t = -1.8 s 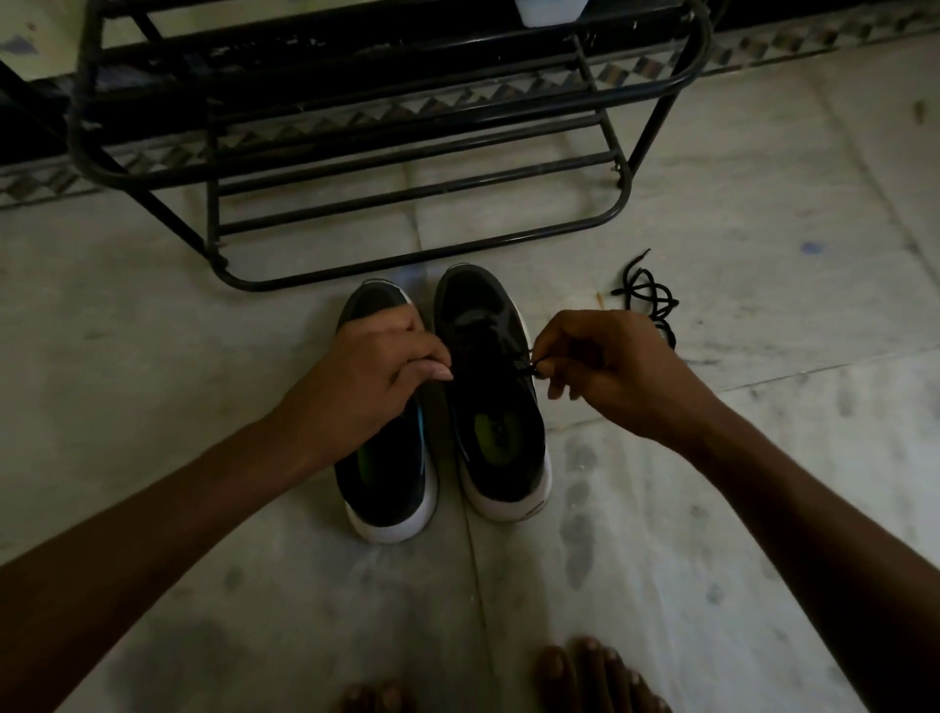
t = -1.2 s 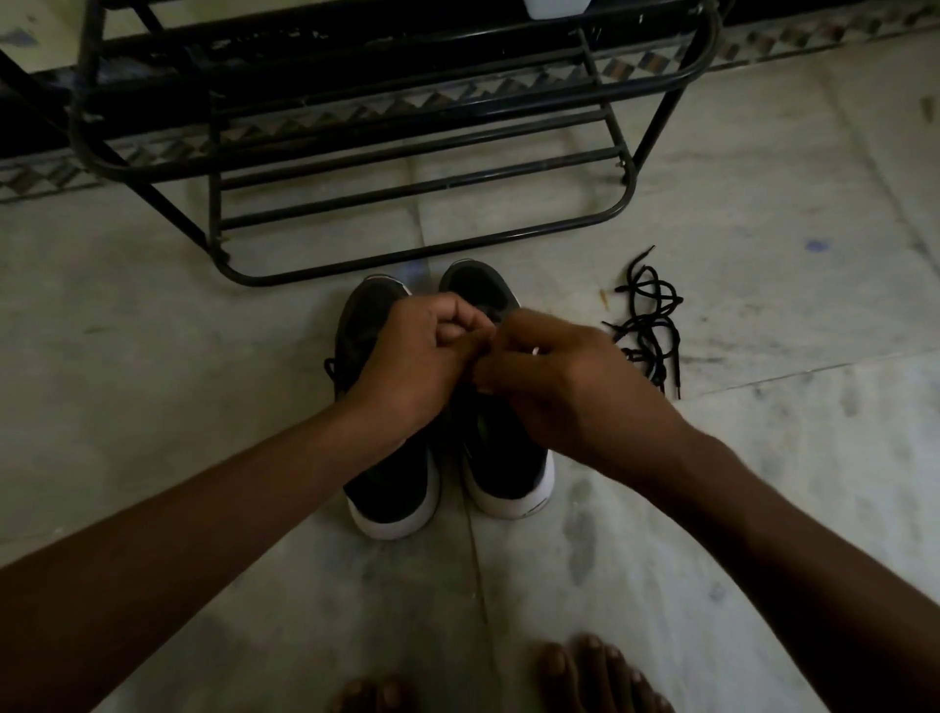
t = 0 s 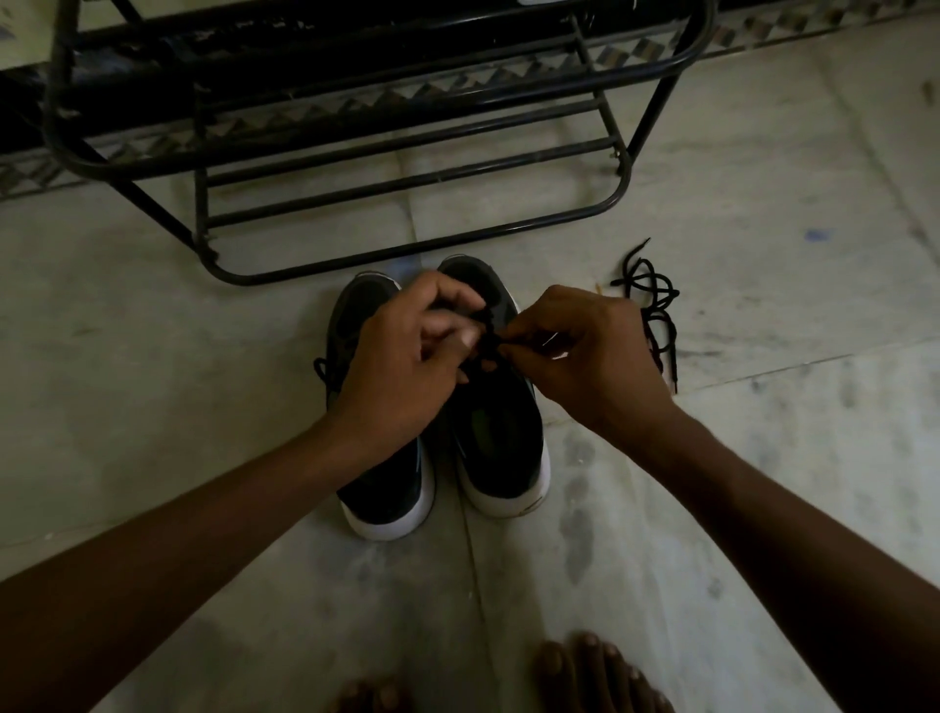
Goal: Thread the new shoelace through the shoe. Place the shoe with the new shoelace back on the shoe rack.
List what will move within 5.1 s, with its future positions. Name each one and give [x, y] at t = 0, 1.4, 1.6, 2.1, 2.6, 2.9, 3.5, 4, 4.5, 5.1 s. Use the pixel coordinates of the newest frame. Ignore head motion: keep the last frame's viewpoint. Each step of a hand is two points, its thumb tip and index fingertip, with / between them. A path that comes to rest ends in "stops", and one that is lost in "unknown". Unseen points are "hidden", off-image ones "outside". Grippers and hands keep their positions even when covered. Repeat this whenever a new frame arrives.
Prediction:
black sneaker with white sole: [495, 400] [495, 400] [495, 400] [477, 419] [762, 288] hidden hidden outside outside outside
black sneaker with white sole: [385, 463] [385, 463] [385, 463] [358, 444] hidden hidden hidden outside outside outside
black shoelace threaded in sneaker: [491, 343] [482, 369] [474, 360] [497, 360] outside hidden hidden outside outside outside
left hand: [473, 330]/[477, 305] [423, 380]/[419, 363] [421, 449]/[384, 449] [429, 516]/[388, 496] [422, 603]/[312, 463] unknown
right hand: [508, 345]/[508, 329] [536, 370]/[549, 346] [481, 475]/[491, 448] [514, 490]/[502, 461] [766, 391]/[791, 291] unknown

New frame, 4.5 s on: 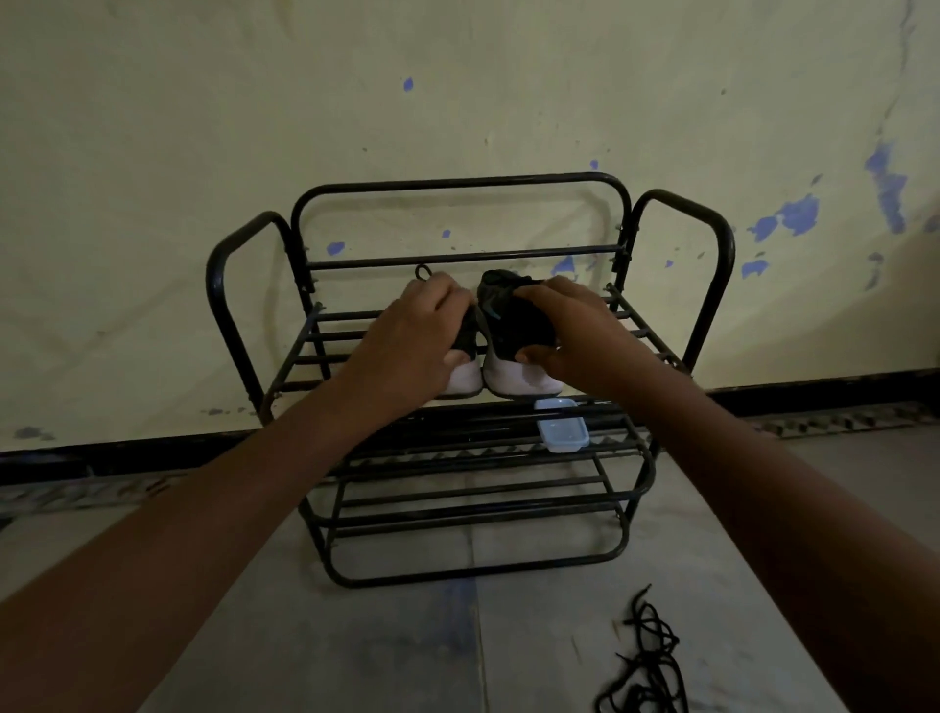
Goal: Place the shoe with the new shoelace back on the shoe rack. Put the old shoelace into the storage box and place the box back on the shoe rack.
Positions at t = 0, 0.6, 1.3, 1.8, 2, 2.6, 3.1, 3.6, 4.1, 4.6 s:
black shoelace threaded in sneaker: [507, 291] [531, 286] [531, 286] hidden hidden hidden hidden hidden hidden hidden
small white plastic box: [562, 429] [562, 429] [558, 464] [497, 638] [488, 665] [488, 684] [488, 697] [477, 682] [463, 658] [474, 691]
translucent blue box lid: [561, 422] [561, 422] [558, 460] [499, 635] [492, 662] [492, 678] [492, 691] [496, 684] [492, 688] [522, 689]
left hand: [464, 356]/[467, 299] [538, 469]/[532, 459] [529, 457]/[528, 455] [469, 603]/[510, 603] [469, 623]/[500, 625] [471, 645]/[486, 648] [481, 647]/[491, 649] [466, 643]/[484, 630] [442, 616]/[449, 618] [451, 651]/[453, 653]
right hand: [523, 356]/[518, 295] [583, 449]/[589, 454] [578, 463]/[579, 466] [518, 647]/[528, 635] [503, 668]/[514, 620] [500, 680]/[510, 641] [491, 664]/[493, 634] [497, 668]/[502, 634] [507, 681]/[508, 671] outside

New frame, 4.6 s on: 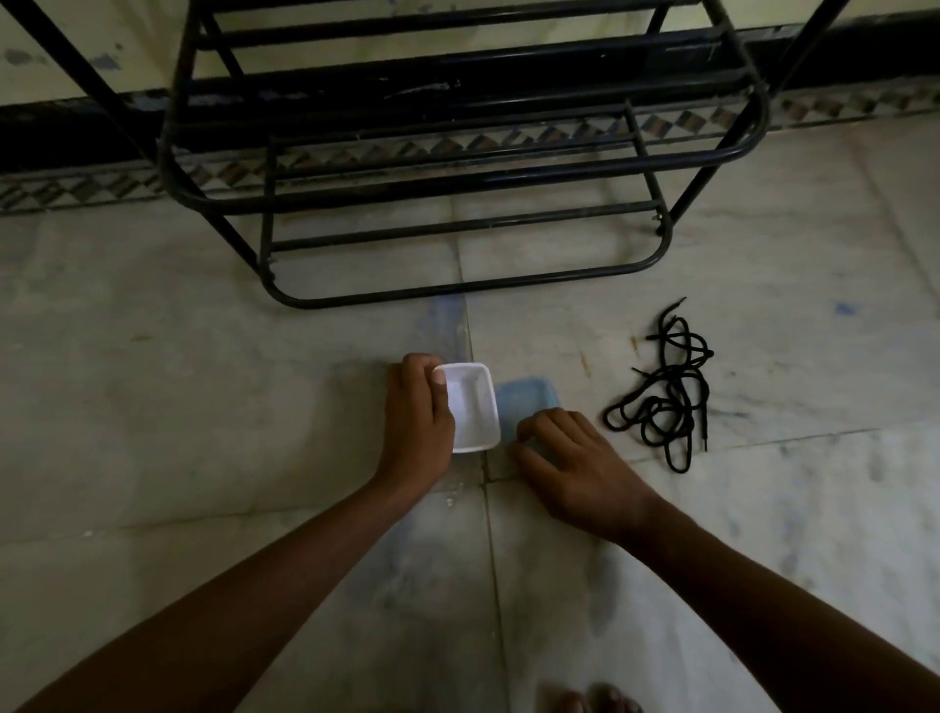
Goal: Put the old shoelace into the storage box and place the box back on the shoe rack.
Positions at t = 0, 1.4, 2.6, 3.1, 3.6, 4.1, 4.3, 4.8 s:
loose black shoelace: [665, 391] [655, 402] [461, 407] [449, 412] [459, 411] [446, 410] stops
left hand: [436, 371]/[439, 372] [619, 401]/[629, 388] [445, 406]/[445, 360] [434, 447]/[426, 402] [439, 397]/[446, 387] [419, 413]/[415, 401] [433, 414]/[421, 395] [416, 402]/[417, 407]
right hand: [525, 460]/[519, 445] [668, 395]/[655, 382] [488, 401]/[481, 380] [477, 420]/[467, 404] [476, 407]/[469, 395] [478, 435]/[468, 420] [476, 428]/[465, 417] [478, 426]/[461, 415]

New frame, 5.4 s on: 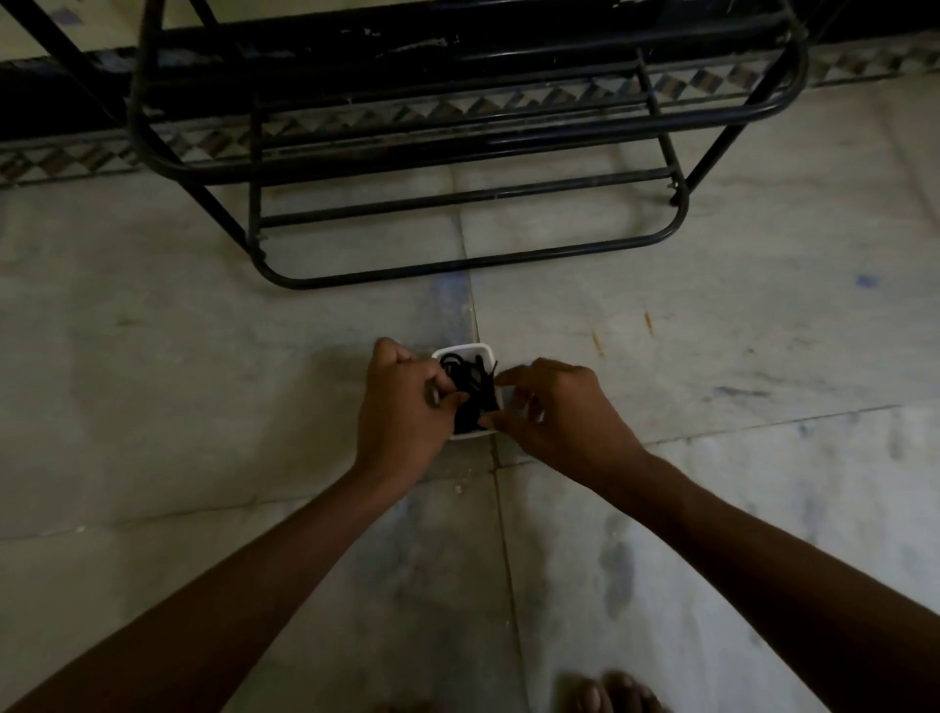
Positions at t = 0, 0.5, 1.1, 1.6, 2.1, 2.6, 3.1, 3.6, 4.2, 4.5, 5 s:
loose black shoelace: [470, 391] [466, 393] [463, 392] [464, 392] [467, 390] [467, 390] [467, 390] [467, 390] [471, 387] [471, 386] [527, 350]
small white plastic box: [467, 391] [467, 391] [463, 392] [465, 392] [468, 391] [465, 392] [465, 395] [467, 392] [471, 389] [471, 388] [525, 352]
translucent blue box lid: [552, 413] [552, 413] [552, 413] [542, 401] [535, 391] [512, 373] [466, 387] [469, 388] [473, 387] [469, 390] [540, 369]
left hand: [462, 399]/[450, 396] [448, 399]/[447, 390] [431, 392]/[435, 382] [437, 398]/[437, 381] [448, 398]/[430, 374] [446, 399]/[432, 388] [423, 383]/[438, 388] [442, 393]/[426, 337] [468, 421]/[440, 337] [467, 422]/[440, 334] [516, 420]/[513, 301]
right hand: [488, 418]/[495, 389] [480, 389]/[468, 381] [469, 419]/[464, 393] [483, 397]/[478, 383] [516, 416]/[561, 361] [487, 372]/[501, 353] [466, 383]/[474, 351] [487, 375]/[480, 345] [497, 405]/[491, 368] [495, 406]/[495, 362] [561, 371]/[557, 314]

